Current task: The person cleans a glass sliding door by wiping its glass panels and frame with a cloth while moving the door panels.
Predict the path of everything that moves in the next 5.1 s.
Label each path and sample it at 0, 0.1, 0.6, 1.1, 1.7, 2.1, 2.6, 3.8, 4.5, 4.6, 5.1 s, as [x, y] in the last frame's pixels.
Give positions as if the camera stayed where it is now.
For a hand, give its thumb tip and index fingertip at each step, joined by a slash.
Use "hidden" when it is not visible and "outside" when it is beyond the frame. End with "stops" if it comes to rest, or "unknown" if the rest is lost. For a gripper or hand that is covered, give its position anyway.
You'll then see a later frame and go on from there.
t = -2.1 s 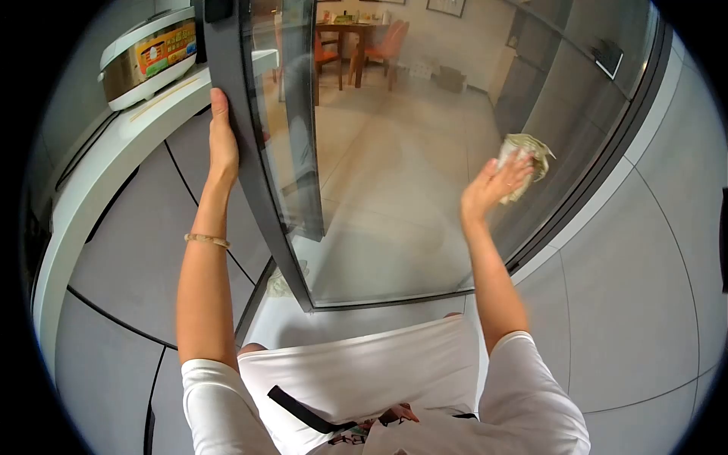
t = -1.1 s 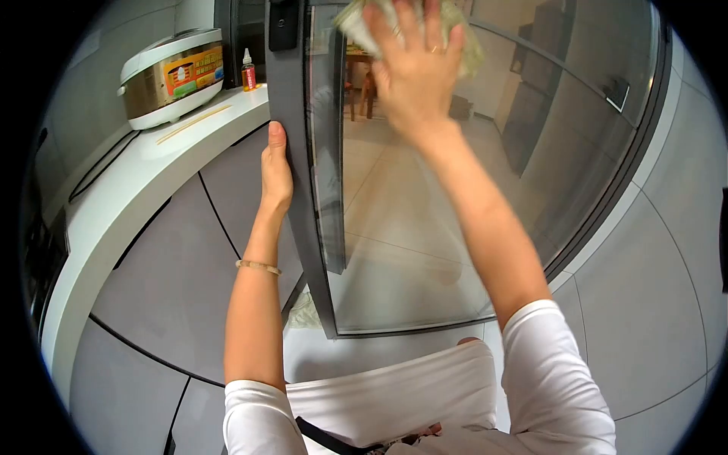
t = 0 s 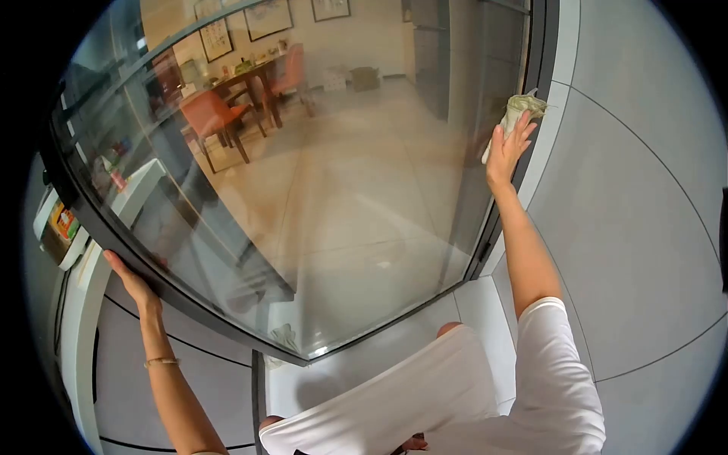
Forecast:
pale green and white cloth: [519, 116] [520, 117] [395, 136] [443, 130] [518, 138] [465, 59] [227, 311] [427, 202] [474, 211] [443, 225] [266, 348]
glass door with dark gray frame: [324, 154] [325, 157] [318, 157] [319, 154] [316, 165] [308, 176] [304, 184] [329, 168] [302, 205] [293, 210] [276, 233]
left hand: [105, 253]/[135, 248] [106, 252]/[137, 248] [109, 249]/[142, 245] [108, 251]/[139, 247] [104, 261]/[138, 255] [99, 274]/[135, 267] [102, 272]/[137, 263] [99, 266]/[130, 257] [104, 267]/[132, 258] [101, 266]/[131, 256] [102, 269]/[135, 252]
right hand: [498, 127]/[517, 111] [496, 123]/[515, 108] [365, 162]/[369, 123] [427, 145]/[444, 114] [523, 140]/[522, 125] [416, 85]/[442, 49] [239, 328]/[228, 324] [397, 218]/[423, 195] [450, 213]/[473, 213] [416, 233]/[445, 229] [235, 348]/[262, 340]

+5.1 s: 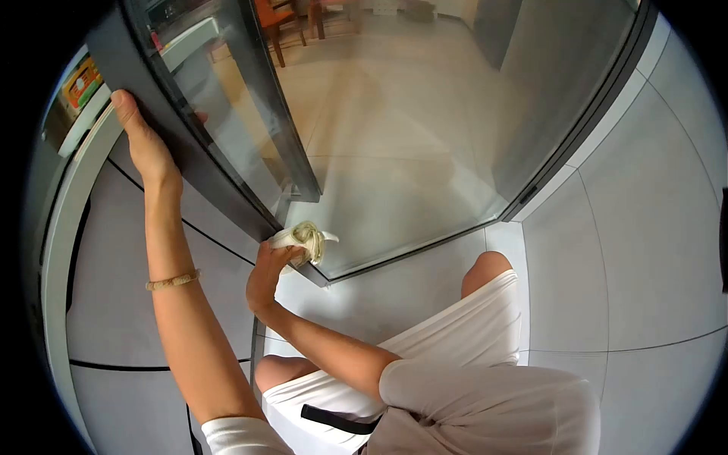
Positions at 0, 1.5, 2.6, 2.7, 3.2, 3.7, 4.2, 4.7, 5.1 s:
pale green and white cloth: [304, 241] [514, 181] [465, 190] [484, 185] [530, 189] [483, 206] [370, 244] [326, 262] [453, 228]
glass door with dark gray frame: [387, 89] [363, 108] [396, 143] [400, 139] [398, 147] [371, 170] [337, 194] [376, 165] [380, 158]
left hand: [120, 97]/[172, 90] [116, 128]/[145, 114] [166, 159]/[187, 150] [166, 157]/[187, 148] [161, 170]/[182, 157] [212, 213]/[226, 195] [227, 219]/[242, 206] [227, 216]/[226, 200] [226, 214]/[229, 199]
right hand: [264, 239]/[300, 232] [497, 177]/[508, 185] [456, 212]/[453, 199] [468, 200]/[471, 186] [515, 187]/[526, 189] [465, 201]/[472, 198] [352, 258]/[356, 252] [324, 249]/[330, 247] [456, 228]/[463, 220]

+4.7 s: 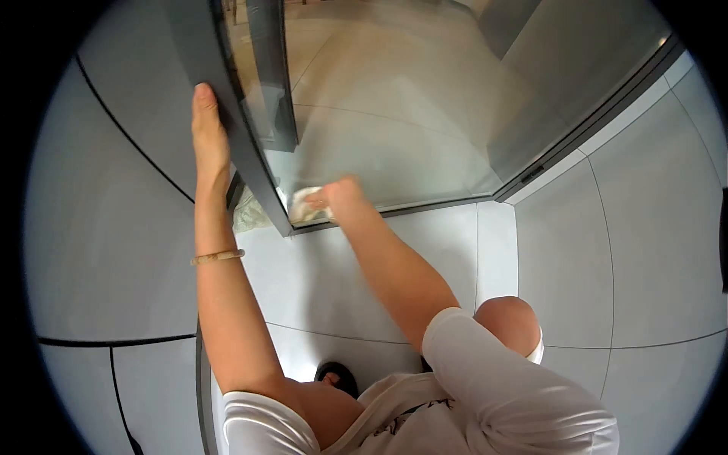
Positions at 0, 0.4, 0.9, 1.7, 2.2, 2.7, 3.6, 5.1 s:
pale green and white cloth: [307, 205] [458, 187] [520, 168] [547, 143] [525, 174] [488, 197] [492, 187] [290, 45]
glass door with dark gray frame: [415, 68] [409, 74] [411, 72] [407, 74] [398, 86] [405, 96] [395, 92] [396, 66]
left hand: [199, 90]/[201, 89] [199, 89]/[205, 90] [198, 92]/[208, 94] [198, 91]/[209, 106] [180, 106]/[191, 106] [192, 90]/[207, 92] [190, 101]/[201, 102] [189, 101]/[216, 102]
right hand: [308, 187]/[314, 188] [463, 188]/[469, 182] [508, 157]/[503, 157] [537, 138]/[537, 141] [522, 168]/[522, 172] [485, 188]/[477, 185] [485, 179]/[482, 184] [289, 96]/[287, 72]

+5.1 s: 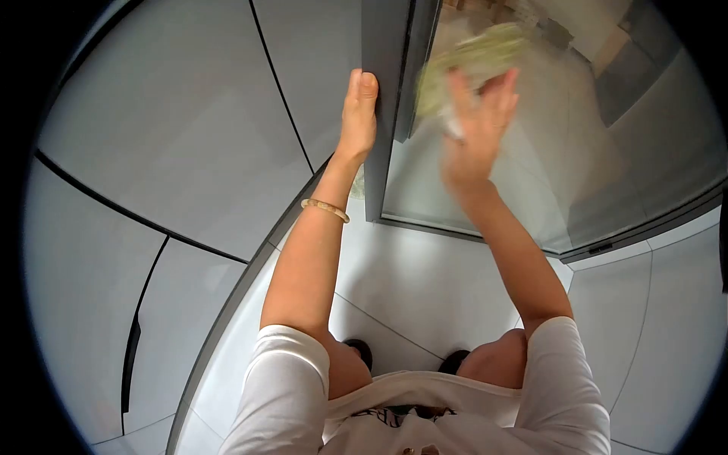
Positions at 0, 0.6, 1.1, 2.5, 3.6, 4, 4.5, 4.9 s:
pale green and white cloth: [469, 71] [448, 228] [599, 216] [569, 192] outside outside outside outside
glass door with dark gray frame: [535, 119] [526, 107] [558, 92] [592, 34] [656, 400] [646, 418] [609, 408] [602, 408]
left hand: [365, 72]/[379, 83] [375, 73]/[385, 82] [376, 80]/[373, 75] [386, 136]/[376, 133] [429, 454]/[478, 396] outside outside [481, 447]/[506, 425]
right hand: [457, 110]/[460, 91] [460, 234]/[443, 225] [581, 228]/[595, 219] [560, 187]/[561, 176] outside/[525, 440] outside outside unknown

